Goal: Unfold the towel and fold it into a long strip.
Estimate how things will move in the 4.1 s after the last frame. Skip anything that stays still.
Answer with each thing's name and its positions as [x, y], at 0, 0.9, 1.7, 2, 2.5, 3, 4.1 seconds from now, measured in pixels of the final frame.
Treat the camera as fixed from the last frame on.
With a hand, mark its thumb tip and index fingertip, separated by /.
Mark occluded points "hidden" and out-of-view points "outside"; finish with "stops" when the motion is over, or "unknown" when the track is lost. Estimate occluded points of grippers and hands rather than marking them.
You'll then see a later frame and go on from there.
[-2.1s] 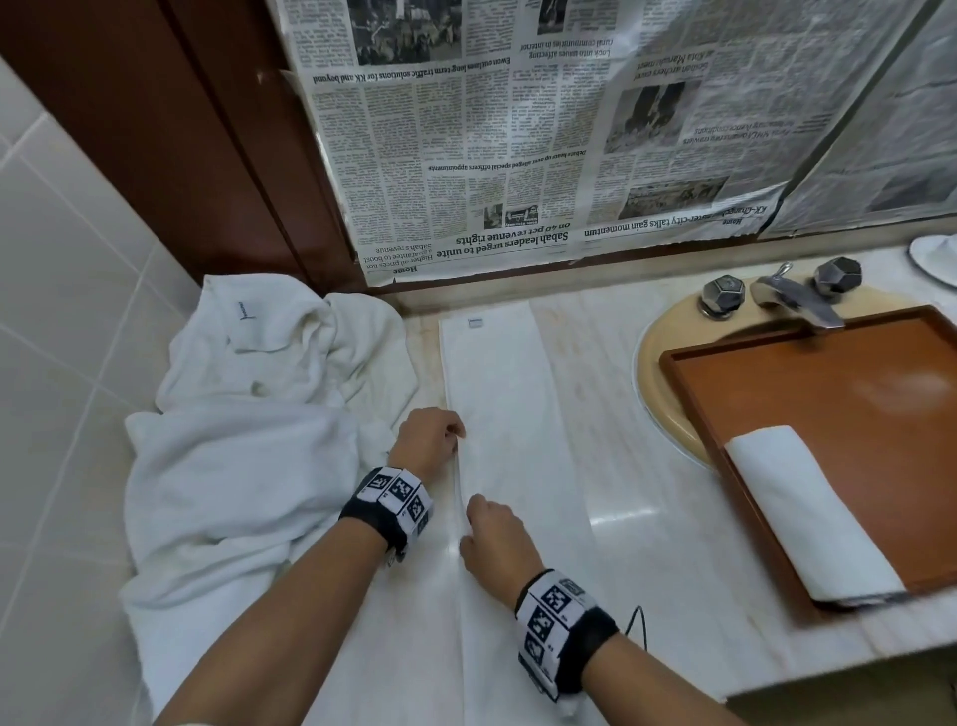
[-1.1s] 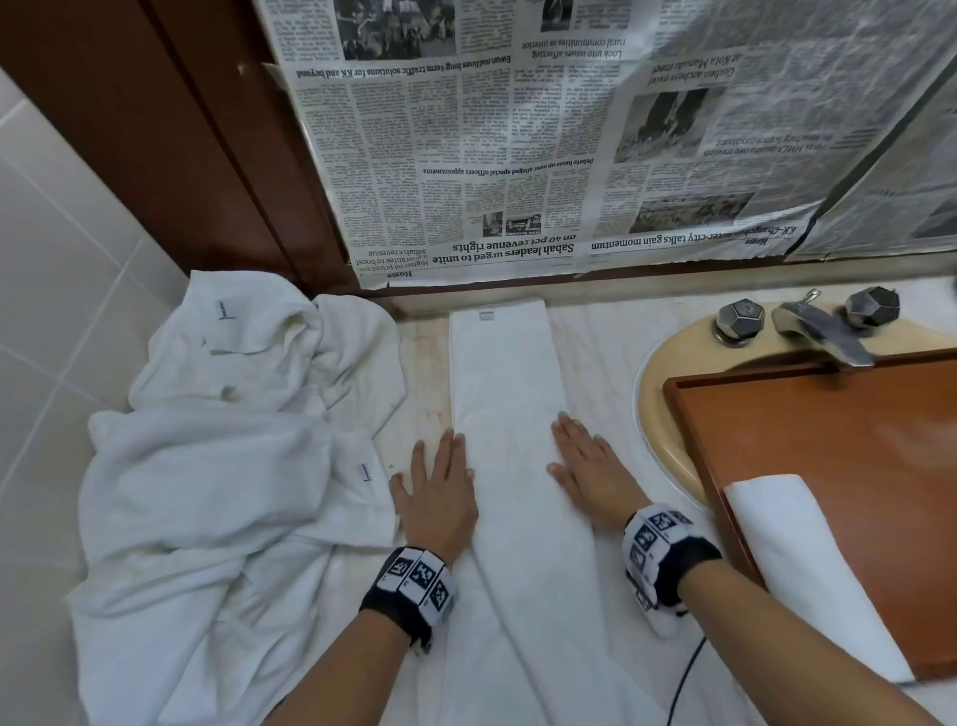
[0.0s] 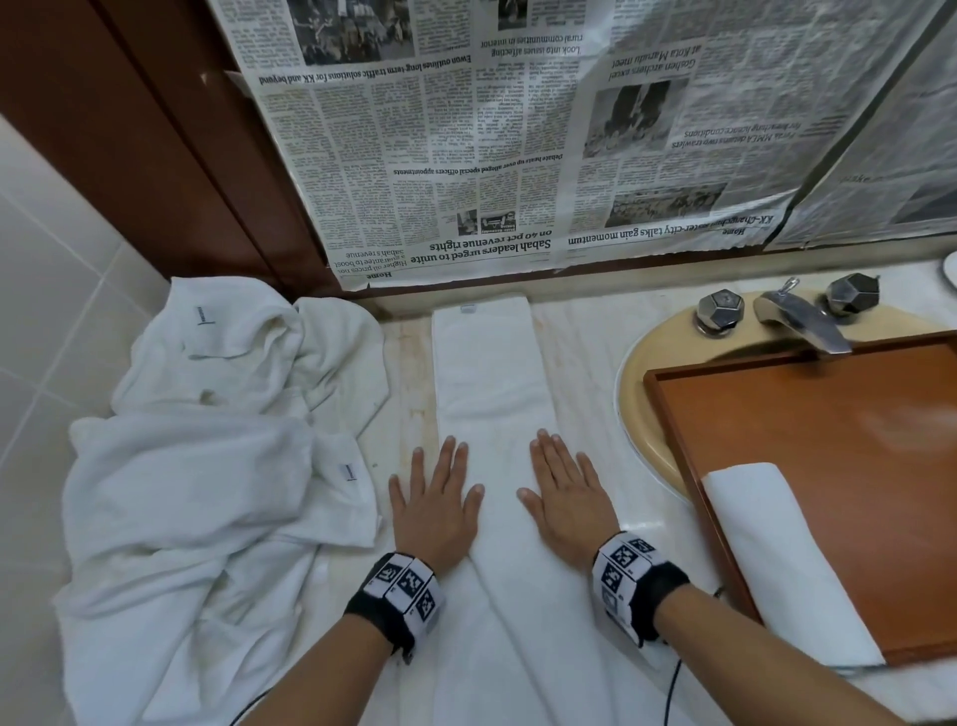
white towel: [504, 501] [519, 505] [507, 536] [501, 538] [495, 543] [499, 538] [528, 506]
left hand: [476, 484]/[460, 443] [477, 487]/[488, 468] [442, 509]/[455, 500] [448, 534]/[450, 500] [443, 559]/[445, 523] [447, 571]/[445, 526] [490, 506]/[489, 482]
right hand: [523, 483]/[538, 446] [539, 511]/[547, 499] [458, 596]/[467, 604] [453, 614]/[453, 625] [462, 629]/[450, 626] [539, 549]/[550, 495] [573, 484]/[565, 464]

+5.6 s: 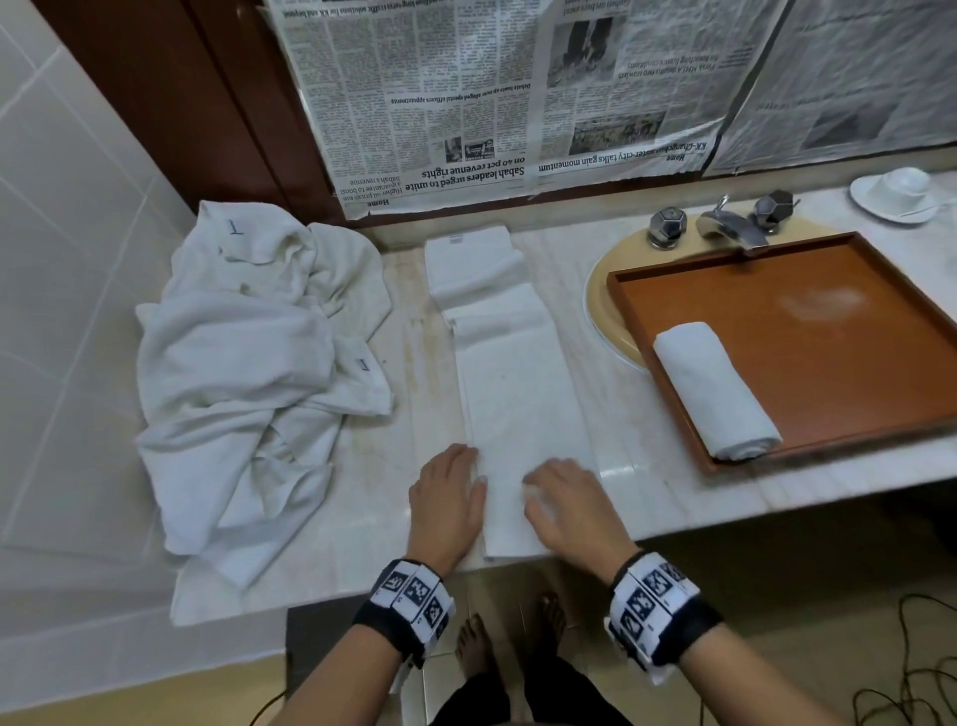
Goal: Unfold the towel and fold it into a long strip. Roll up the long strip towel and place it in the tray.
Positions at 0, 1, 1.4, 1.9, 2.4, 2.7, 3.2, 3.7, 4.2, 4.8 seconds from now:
left hand: [479, 478]/[478, 451] [487, 444]/[470, 413] [528, 555]/[520, 519] [513, 544]/[513, 531] [520, 522]/[517, 522] [528, 528]/[517, 513] [496, 505]/[490, 500] [517, 507]/[504, 497] [492, 483]/[487, 465] [519, 493]/[496, 474]
right hand: [525, 498]/[522, 482] [574, 441]/[569, 407] [577, 551]/[575, 513] [588, 517]/[577, 503] [594, 550]/[589, 522] [590, 505]/[582, 496] [587, 495]/[582, 490] [585, 484]/[575, 472] [579, 505]/[575, 481] [570, 475]/[569, 467]

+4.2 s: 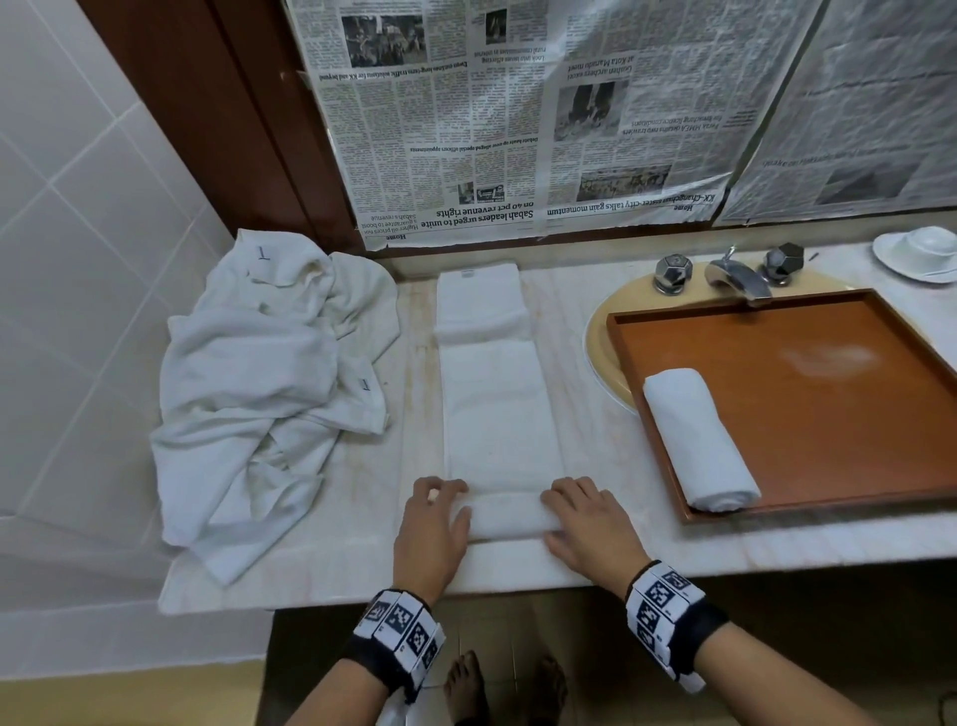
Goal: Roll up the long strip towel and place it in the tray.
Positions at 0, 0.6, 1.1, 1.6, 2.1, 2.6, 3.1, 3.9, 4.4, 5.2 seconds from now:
white towel: [498, 412] [497, 413] [494, 418] [496, 411] [495, 423] [493, 426] [493, 418] [498, 432] [499, 437] [500, 450]
left hand: [468, 509]/[466, 491] [491, 522]/[474, 502] [479, 510]/[448, 513] [480, 518]/[471, 493] [474, 488]/[466, 498] [490, 536]/[477, 497] [489, 503]/[476, 470] [495, 521]/[480, 474] [496, 503]/[479, 464] [501, 520]/[486, 475]
right hand: [550, 541]/[551, 517] [542, 509]/[544, 502] [543, 560]/[541, 529] [542, 488]/[536, 477] [546, 487]/[540, 485] [527, 504]/[533, 482] [520, 494]/[524, 478] [522, 497]/[525, 484] [513, 507]/[526, 481] [529, 477]/[535, 467]

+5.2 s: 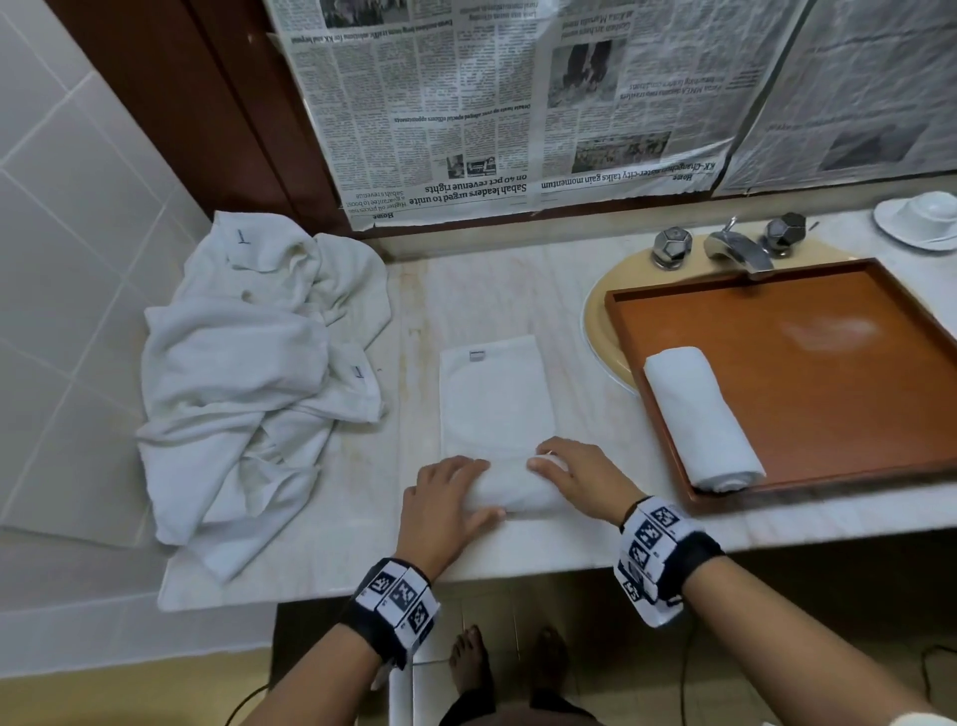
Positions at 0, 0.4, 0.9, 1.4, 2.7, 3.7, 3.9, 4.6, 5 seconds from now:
white towel: [499, 436] [494, 427] [493, 436] [499, 451] [498, 462] [514, 506] [521, 500] [729, 412] [783, 397]
left hand: [503, 506]/[486, 462] [502, 478]/[479, 446] [509, 486]/[486, 465] [505, 482]/[479, 460] [501, 472]/[486, 453] [490, 536]/[483, 477] [497, 533]/[491, 476] [713, 411]/[714, 370] [778, 380]/[785, 350]
right hand: [530, 462]/[536, 451] [521, 488]/[521, 444] [526, 481]/[533, 446] [517, 454]/[527, 453] [527, 484]/[531, 443] [511, 520]/[538, 496] [525, 513]/[550, 483] [760, 434]/[757, 413] [809, 412]/[811, 411]

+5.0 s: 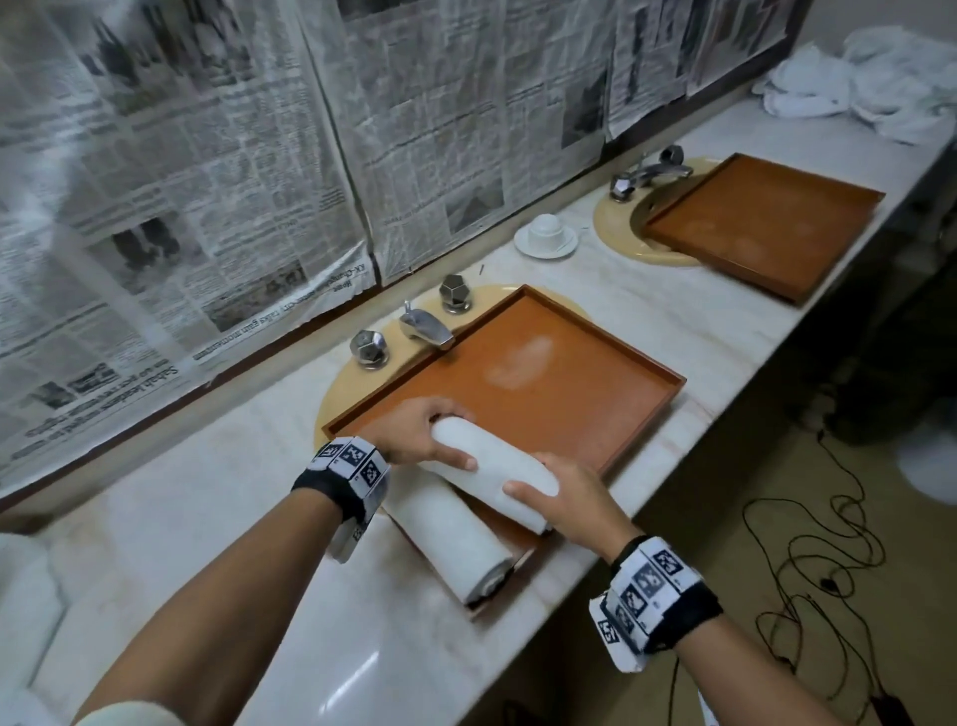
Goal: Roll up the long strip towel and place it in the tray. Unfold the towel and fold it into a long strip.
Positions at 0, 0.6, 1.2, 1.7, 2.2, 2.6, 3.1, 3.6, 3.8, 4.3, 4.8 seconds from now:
left hand: [474, 464]/[474, 423] [473, 449]/[471, 426] [443, 459]/[435, 425] [290, 576]/[270, 526] outside outside outside outside outside outside outside
right hand: [507, 484]/[518, 469] [495, 504]/[505, 471] [502, 508]/[513, 474] [351, 574]/[372, 497] outside/[92, 678] outside outside outside outside outside/[271, 694] [304, 615]/[306, 572]

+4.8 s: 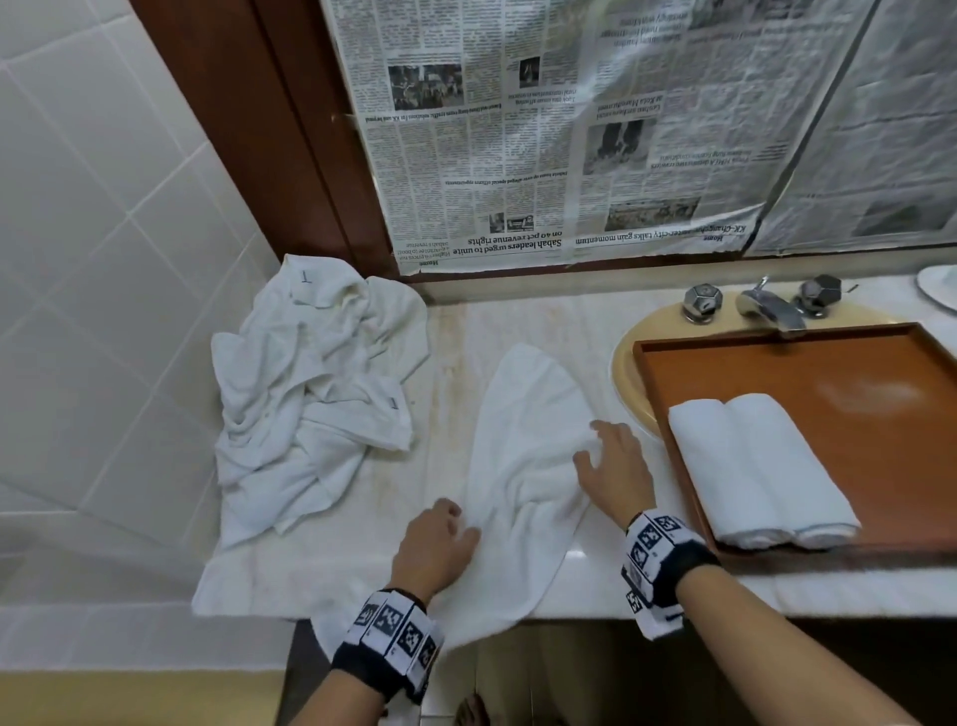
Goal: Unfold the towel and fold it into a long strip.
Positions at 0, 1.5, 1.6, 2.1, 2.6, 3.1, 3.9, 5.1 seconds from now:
white towel: [516, 494] [503, 587] [501, 594] [519, 630] [519, 657] [509, 648] [526, 596] [513, 498]
left hand: [476, 527]/[461, 519] [448, 505]/[435, 510] [442, 512]/[429, 520] [462, 559]/[448, 560] [483, 562]/[487, 556] [444, 539]/[416, 548] [411, 443]/[383, 466] [402, 359]/[396, 370]
right hand: [584, 453]/[593, 429] [573, 545]/[570, 514] [582, 562]/[565, 535] [585, 617]/[584, 586] [624, 698]/[569, 621] [627, 542]/[643, 564] [669, 445]/[678, 453] [628, 344]/[633, 351]

